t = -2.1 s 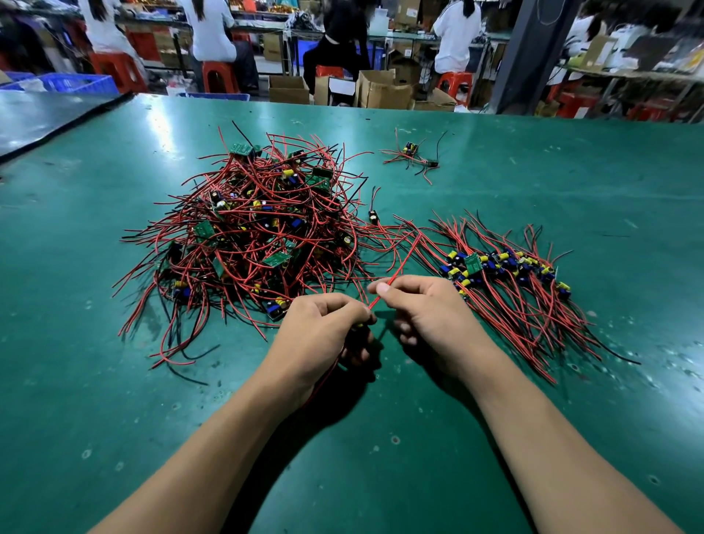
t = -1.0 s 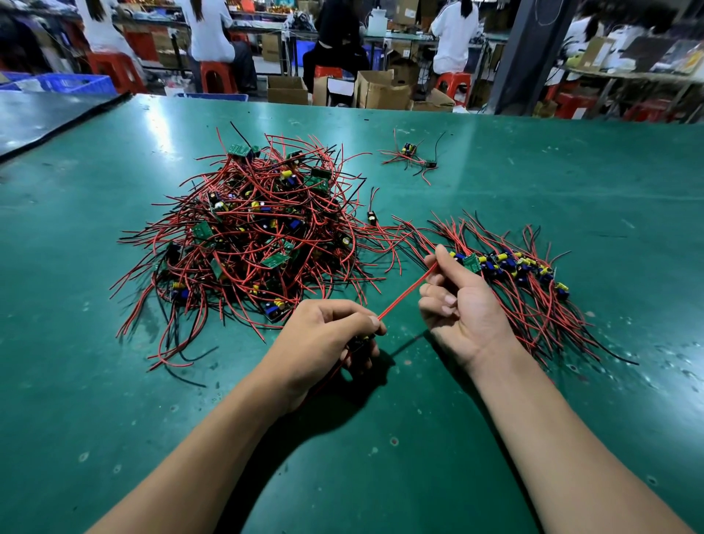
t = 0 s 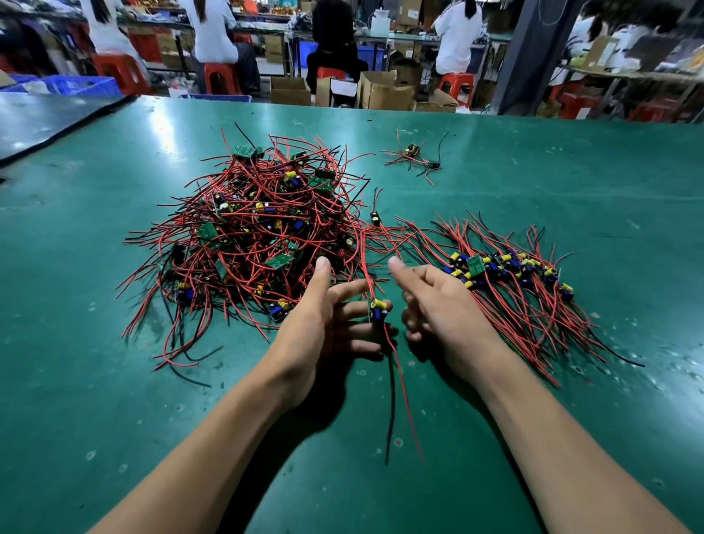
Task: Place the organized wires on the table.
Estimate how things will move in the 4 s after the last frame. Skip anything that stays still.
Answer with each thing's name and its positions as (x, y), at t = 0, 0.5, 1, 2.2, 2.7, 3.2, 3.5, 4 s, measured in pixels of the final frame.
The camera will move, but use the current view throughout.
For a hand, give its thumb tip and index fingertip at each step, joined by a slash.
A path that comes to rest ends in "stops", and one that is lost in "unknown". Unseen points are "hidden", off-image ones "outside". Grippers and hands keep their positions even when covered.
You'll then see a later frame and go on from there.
small circuit board with red and black wires: (378, 310) (453, 275) (450, 272) (450, 272) hidden hidden hidden hidden
small circuit board with red and black wires: hidden hidden hidden (344, 262) (402, 288) (394, 288) (375, 320) (375, 341)
left hand: (326, 259)/(377, 281) (351, 286)/(355, 276) (304, 281)/(274, 248) (346, 276)/(345, 259) (398, 299)/(388, 329) (376, 286)/(391, 335) (383, 296)/(385, 315) (392, 330)/(395, 332)
right hand: (383, 267)/(393, 288) (431, 270)/(449, 260) (383, 300)/(391, 291) (374, 279)/(366, 294) (398, 263)/(391, 264) (388, 270)/(384, 290) (368, 284)/(371, 299) (376, 278)/(360, 294)

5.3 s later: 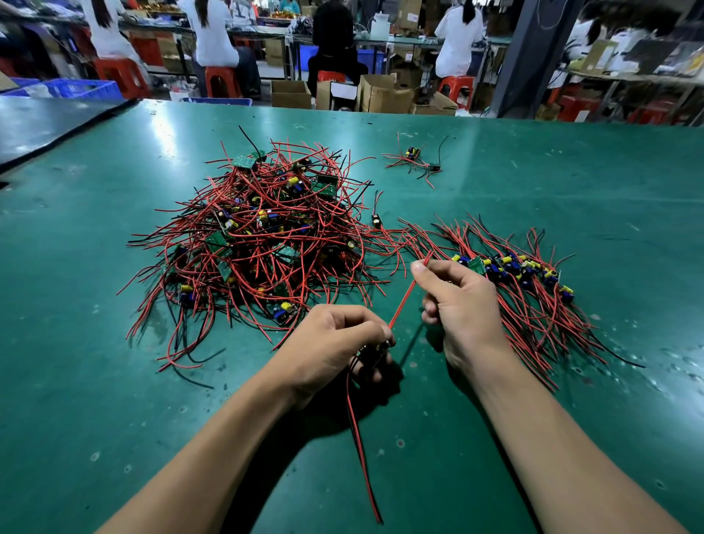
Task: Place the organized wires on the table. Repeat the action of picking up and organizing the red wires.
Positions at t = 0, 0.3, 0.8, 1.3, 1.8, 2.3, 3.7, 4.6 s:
small circuit board with red and black wires: (372, 352) (368, 353) (363, 345) (369, 351) (368, 339) (381, 323) (371, 308) (381, 333)
left hand: (387, 334)/(393, 345) (381, 331)/(390, 339) (380, 322)/(386, 334) (387, 327)/(393, 342) (375, 299)/(386, 322) (381, 307)/(389, 290) (369, 293)/(378, 301) (379, 324)/(390, 319)
right hand: (412, 264)/(418, 269) (405, 265)/(409, 275) (389, 271)/(383, 292) (433, 251)/(433, 267) (446, 235)/(399, 260) (383, 294)/(374, 296) (374, 289)/(370, 298) (374, 290)/(354, 298)

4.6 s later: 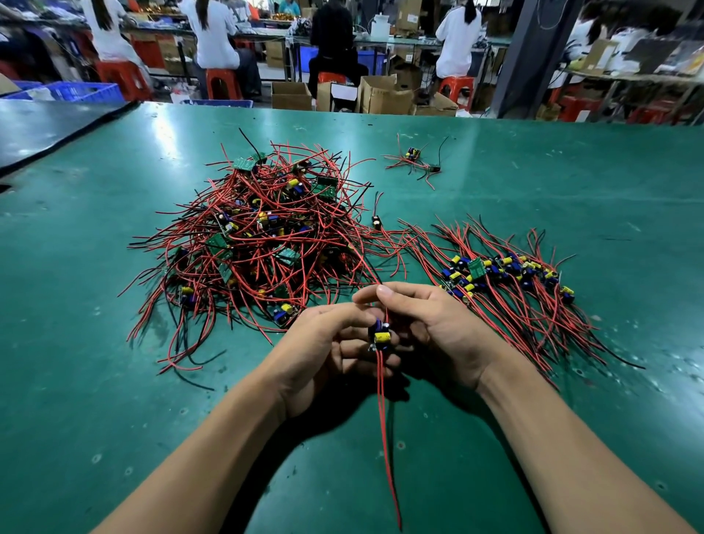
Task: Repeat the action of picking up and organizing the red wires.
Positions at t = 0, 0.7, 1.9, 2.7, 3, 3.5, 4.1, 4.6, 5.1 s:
small circuit board with red and black wires: (381, 336) (371, 345) (369, 350) (369, 360) (366, 363) (363, 345) (369, 368) (374, 350) (381, 324)
left hand: (379, 327)/(390, 321) (381, 326)/(376, 328) (386, 331)/(393, 345) (387, 340)/(392, 356) (387, 342)/(391, 361) (377, 325)/(387, 338) (394, 349)/(397, 367) (383, 311)/(394, 333) (331, 270)/(374, 287)
right hand: (374, 293)/(354, 301) (366, 302)/(378, 312) (383, 282)/(391, 299) (425, 254)/(428, 281) (441, 250)/(437, 282) (369, 297)/(362, 313) (420, 256)/(425, 282) (436, 241)/(406, 266) (357, 323)/(373, 283)

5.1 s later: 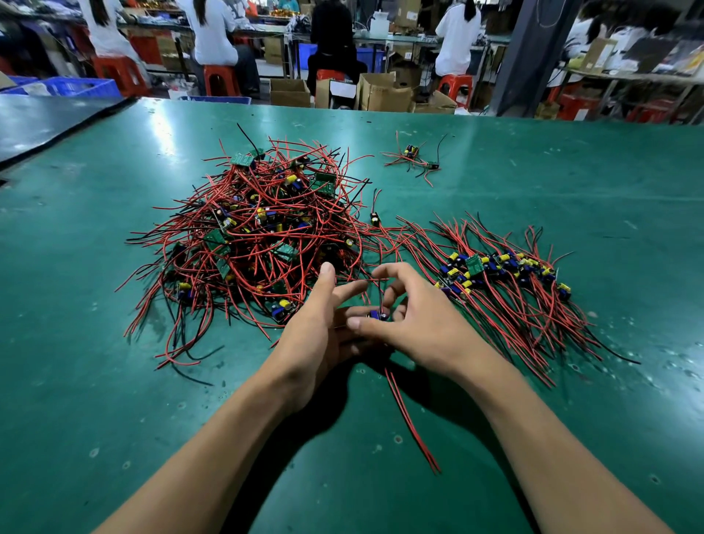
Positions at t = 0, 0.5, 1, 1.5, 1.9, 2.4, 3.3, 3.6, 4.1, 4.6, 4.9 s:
small circuit board with red and black wires: (380, 318) (444, 290) (446, 280) stops
small circuit board with red and black wires: hidden hidden hidden hidden (363, 294) (388, 282) (376, 288) (415, 242) (424, 254) (381, 311) (362, 306)
left hand: (330, 264)/(372, 282) (346, 276)/(383, 298) (332, 285)/(293, 252) (321, 279)/(333, 288) (421, 341)/(430, 369) (383, 315)/(387, 306) (363, 293)/(388, 288) (361, 296)/(367, 313) (340, 278)/(343, 286) (378, 295)/(380, 307) (363, 293)/(369, 298)
right hand: (355, 318)/(371, 278) (446, 262)/(468, 240) (379, 302)/(380, 300) (384, 298)/(384, 298) (366, 305)/(375, 270) (389, 260)/(381, 259) (409, 322)/(356, 287) (439, 281)/(388, 251) (435, 230)/(419, 277) (377, 273)/(382, 332) (376, 327)/(362, 291)

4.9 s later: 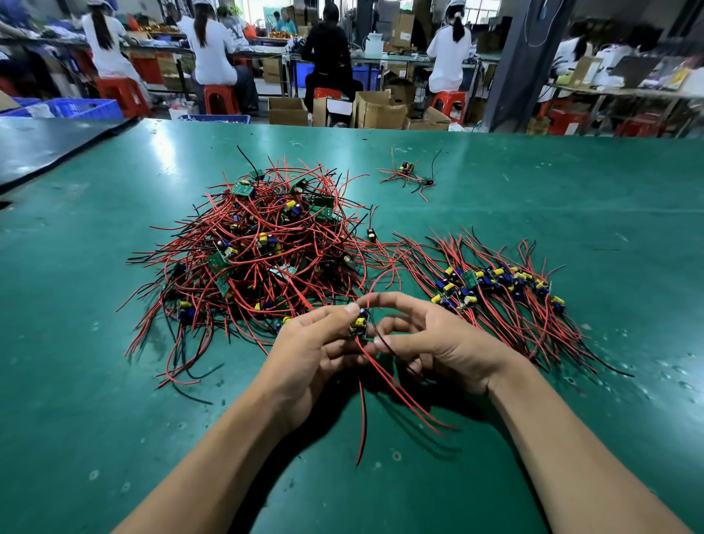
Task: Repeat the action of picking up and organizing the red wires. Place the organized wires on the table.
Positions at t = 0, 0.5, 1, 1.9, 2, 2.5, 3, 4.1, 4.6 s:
small circuit board with red and black wires: (360, 324) (376, 349) (367, 357) (358, 365) (358, 366) (363, 353) (364, 365) (356, 292) (375, 315)
left hand: (361, 312)/(366, 316) (383, 340)/(387, 336) (375, 331)/(377, 342) (380, 343)/(382, 356) (380, 345)/(383, 357) (371, 329)/(377, 338) (381, 343)/(385, 355) (349, 298)/(349, 278) (377, 335)/(380, 313)
right hand: (373, 345)/(359, 309) (379, 298)/(373, 313) (363, 312)/(361, 324) (414, 267)/(413, 295) (419, 265)/(418, 294) (383, 290)/(371, 310) (392, 291)/(385, 293) (369, 306)/(367, 311) (390, 285)/(386, 302)

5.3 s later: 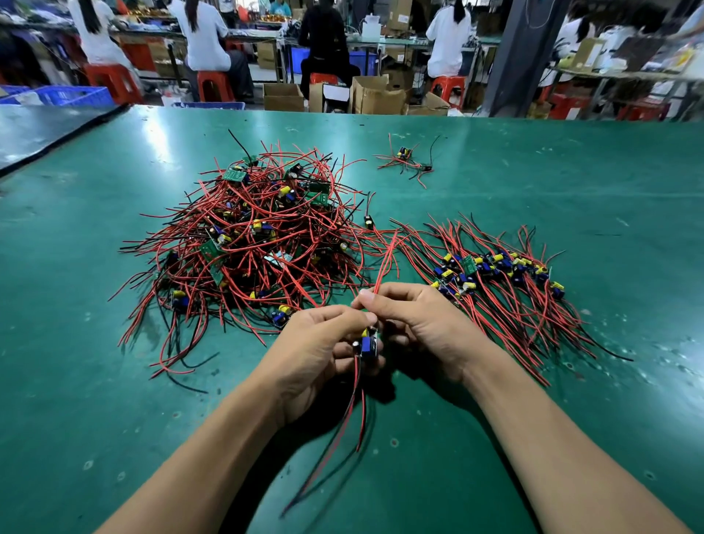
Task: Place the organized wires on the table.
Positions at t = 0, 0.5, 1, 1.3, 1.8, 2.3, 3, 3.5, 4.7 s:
small circuit board with red and black wires: (366, 345) (371, 362) (375, 372) (372, 368) (383, 340) (394, 317) (474, 284) stops
small circuit board with red and black wires: (331, 322) (331, 322) (331, 322) hidden hidden hidden (334, 320) (375, 323) (375, 343)
left hand: (377, 326)/(380, 330) (387, 341)/(387, 350) (388, 345)/(389, 355) (387, 342)/(386, 352) (364, 291)/(390, 322) (341, 278)/(387, 294) (328, 297)/(314, 305) (375, 301)/(345, 310) (371, 318)/(352, 317)
right hand: (358, 297)/(355, 309) (392, 267)/(394, 289) (388, 275)/(384, 286) (406, 257)/(410, 274) (443, 238)/(404, 265) (379, 320)/(372, 292) (378, 296)/(379, 284) (380, 279)/(375, 287) (408, 278)/(401, 267)

